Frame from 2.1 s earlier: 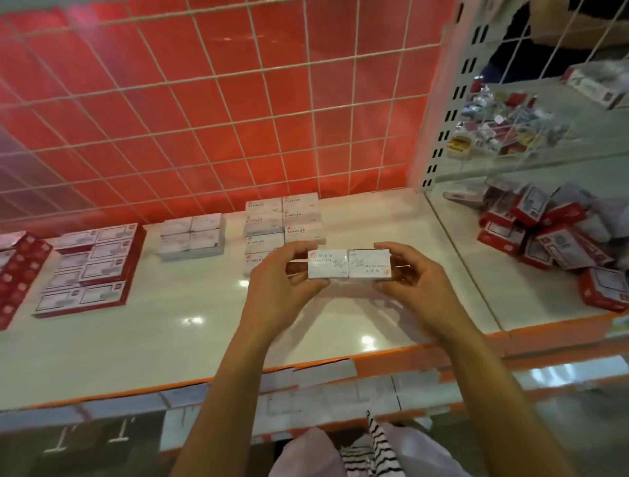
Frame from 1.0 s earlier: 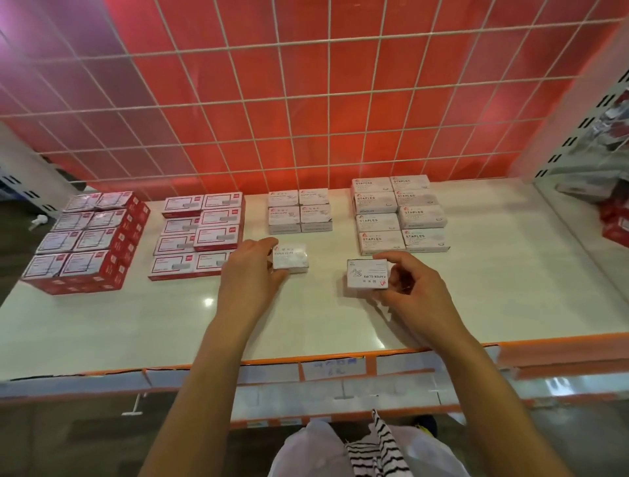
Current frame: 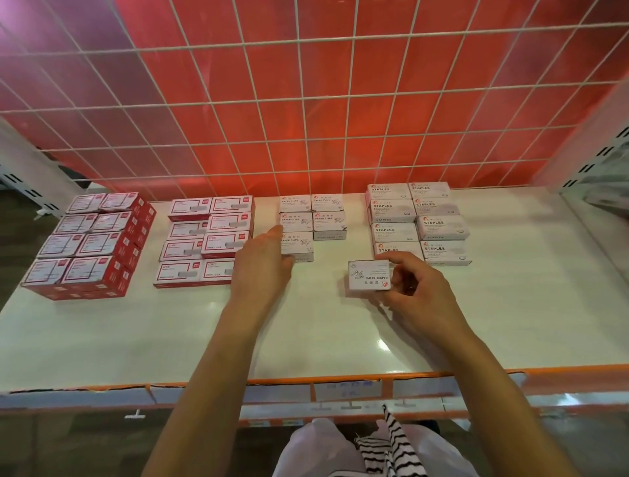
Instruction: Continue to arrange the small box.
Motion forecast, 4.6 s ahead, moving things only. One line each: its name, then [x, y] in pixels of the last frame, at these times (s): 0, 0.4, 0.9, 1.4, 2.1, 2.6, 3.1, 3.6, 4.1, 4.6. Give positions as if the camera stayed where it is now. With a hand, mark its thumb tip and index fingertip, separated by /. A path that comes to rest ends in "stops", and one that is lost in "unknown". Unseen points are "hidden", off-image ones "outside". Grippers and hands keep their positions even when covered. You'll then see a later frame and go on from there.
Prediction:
small white staple box: [370, 275] [362, 270] [367, 239] [341, 261] [339, 245] [330, 245] stops
left hand: [291, 252]/[289, 231] [295, 253]/[287, 222] [381, 251]/[365, 237] [341, 279]/[335, 241] [303, 280]/[302, 253] [309, 281]/[302, 253] [308, 282]/[302, 254] [343, 280]/[336, 248] [443, 271]/[450, 242] [551, 280]/[552, 252]
right hand: [371, 293]/[375, 259] [364, 289]/[369, 255] [359, 258]/[382, 234] [356, 275]/[363, 228] [345, 255]/[343, 223] [339, 252]/[337, 226] [339, 252]/[339, 230] [355, 274]/[359, 245] [471, 271]/[474, 240] [580, 278]/[582, 250]

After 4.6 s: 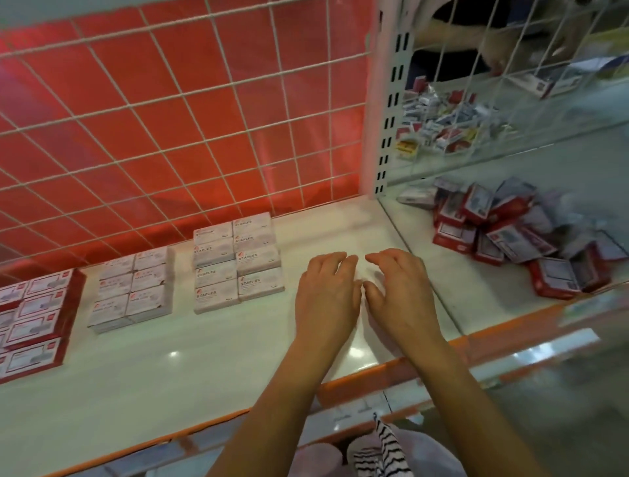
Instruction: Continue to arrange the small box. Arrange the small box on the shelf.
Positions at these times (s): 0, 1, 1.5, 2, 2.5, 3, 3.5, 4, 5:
flat red and white staple box: [513, 243] [513, 243] [517, 250] [486, 261] [489, 267] [477, 258] [452, 238] [404, 246] [232, 318]
white STAPLES box: hidden hidden hidden hidden [582, 229] [580, 232] [538, 236] [474, 246] [298, 297]
left hand: [355, 287]/[350, 261] [493, 243]/[497, 217] [506, 241]/[511, 225] [473, 269]/[469, 235] [480, 276]/[483, 245] [471, 270]/[468, 239] [439, 254]/[435, 221] [391, 264]/[387, 231] [224, 338]/[217, 306]
right hand: [369, 281]/[368, 255] [530, 244]/[536, 232] [547, 250]/[540, 234] [550, 251]/[556, 230] [573, 228]/[573, 218] [573, 238]/[599, 211] [566, 261]/[535, 225] [488, 269]/[463, 236] [316, 316]/[309, 286]

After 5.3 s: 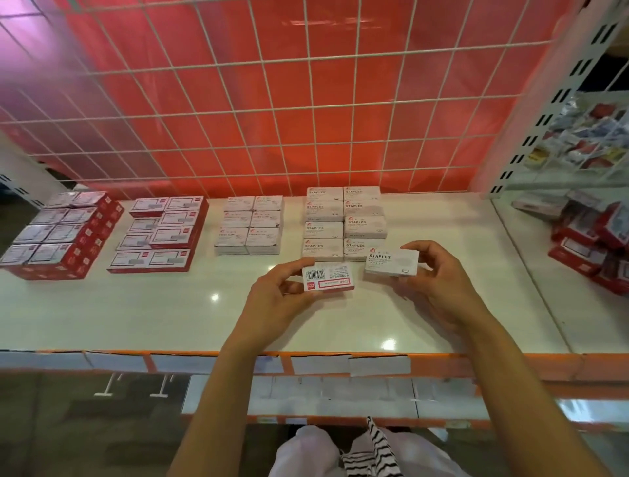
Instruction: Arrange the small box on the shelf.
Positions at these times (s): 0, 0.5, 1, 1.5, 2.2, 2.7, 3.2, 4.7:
flat red and white staple box: [327, 278] [306, 273] [309, 268] [309, 262] [311, 256] [305, 245] [275, 251] [191, 267]
white STAPLES box: [391, 262] [379, 276] [377, 268] [369, 246] [367, 244] stops
left hand: [319, 292]/[316, 261] [305, 289]/[300, 259] [308, 286]/[306, 257] [309, 282]/[306, 254] [309, 279]/[305, 250] [304, 269]/[297, 242] [262, 243]/[284, 252] [240, 280]/[230, 246]
right hand: [394, 286]/[399, 256] [390, 290]/[387, 261] [388, 279]/[385, 248] [383, 254]/[380, 225] [377, 254]/[379, 232] [344, 261]/[345, 236] [309, 260]/[303, 250] [236, 292]/[239, 267]

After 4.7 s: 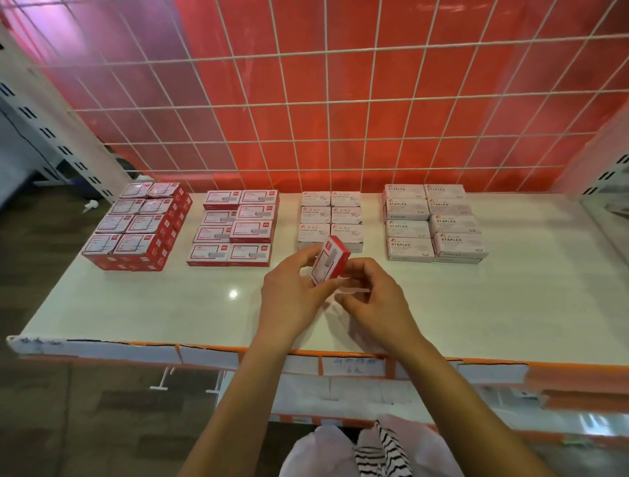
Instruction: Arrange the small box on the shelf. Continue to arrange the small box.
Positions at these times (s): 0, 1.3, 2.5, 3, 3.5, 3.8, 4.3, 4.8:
flat red and white staple box: [329, 262] [205, 221] [221, 213] stops
left hand: [340, 277]/[325, 241] [201, 229]/[197, 213] [209, 218]/[206, 200] [209, 218]/[207, 198] [217, 221]/[214, 196] [262, 245]/[259, 218] [352, 269]/[360, 242] [526, 275]/[536, 247]
right hand: [334, 290]/[339, 263] [256, 278]/[251, 265] [254, 274]/[260, 260] [255, 277]/[261, 264] [261, 272]/[266, 260] [286, 271]/[291, 257] [368, 285]/[379, 263] [539, 290]/[548, 266]

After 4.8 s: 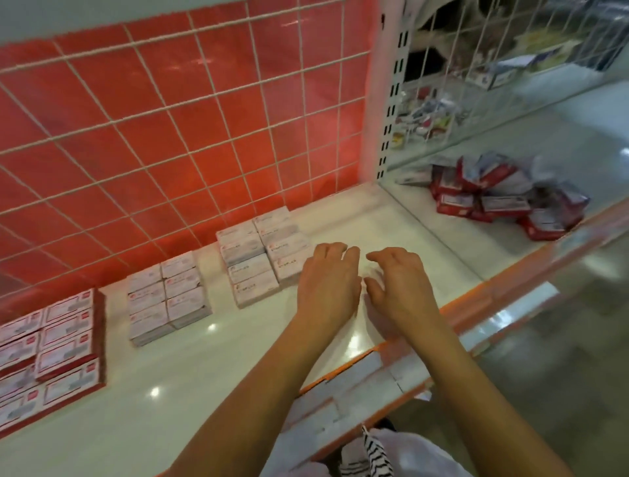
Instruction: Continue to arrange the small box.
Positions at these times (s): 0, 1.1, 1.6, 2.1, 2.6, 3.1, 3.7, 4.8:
short red and white box: hidden [463, 201] [446, 219] [386, 230] [309, 263] [227, 307] [76, 392] outside
flat red and white staple box: hidden [493, 205] [479, 219] [419, 229] [349, 254] [278, 290] [162, 365] [83, 429]
left hand: [354, 269]/[353, 241] [457, 216]/[468, 187] [448, 226]/[438, 210] [390, 237]/[373, 218] [310, 276]/[293, 248] [229, 322]/[211, 290] [83, 409]/[66, 370] outside
right hand: [369, 276]/[369, 252] [488, 205]/[498, 201] [494, 226]/[487, 203] [433, 235]/[421, 212] [356, 261]/[348, 234] [286, 301]/[273, 273] [168, 379]/[156, 343] [79, 447]/[76, 400]

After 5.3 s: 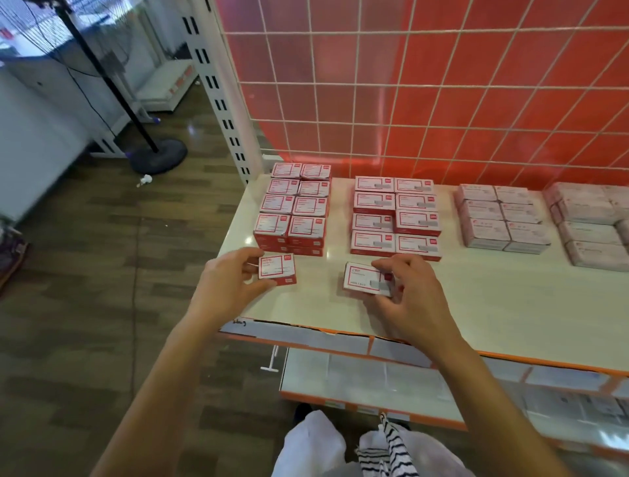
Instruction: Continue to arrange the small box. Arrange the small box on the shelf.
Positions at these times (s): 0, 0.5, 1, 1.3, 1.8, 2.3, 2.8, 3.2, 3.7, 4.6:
short red and white box: [277, 269] [267, 258] stops
flat red and white staple box: [369, 279] [353, 274] [354, 273] [360, 265] [379, 250] [375, 225] [376, 220] stops
left hand: [280, 280]/[267, 250] [268, 268]/[254, 231] [271, 267]/[257, 228] [286, 254]/[259, 207] [373, 262]/[370, 223] [369, 230]/[362, 209] [368, 226]/[364, 206] [368, 224]/[366, 186] stops
right hand: [363, 291]/[371, 259] [346, 285]/[356, 251] [348, 285]/[358, 250] [358, 275]/[363, 243] [377, 259]/[383, 226] [411, 253]/[416, 227] [418, 238]/[427, 211] [415, 236]/[424, 213] [419, 237]/[425, 212] [415, 245]/[421, 218]

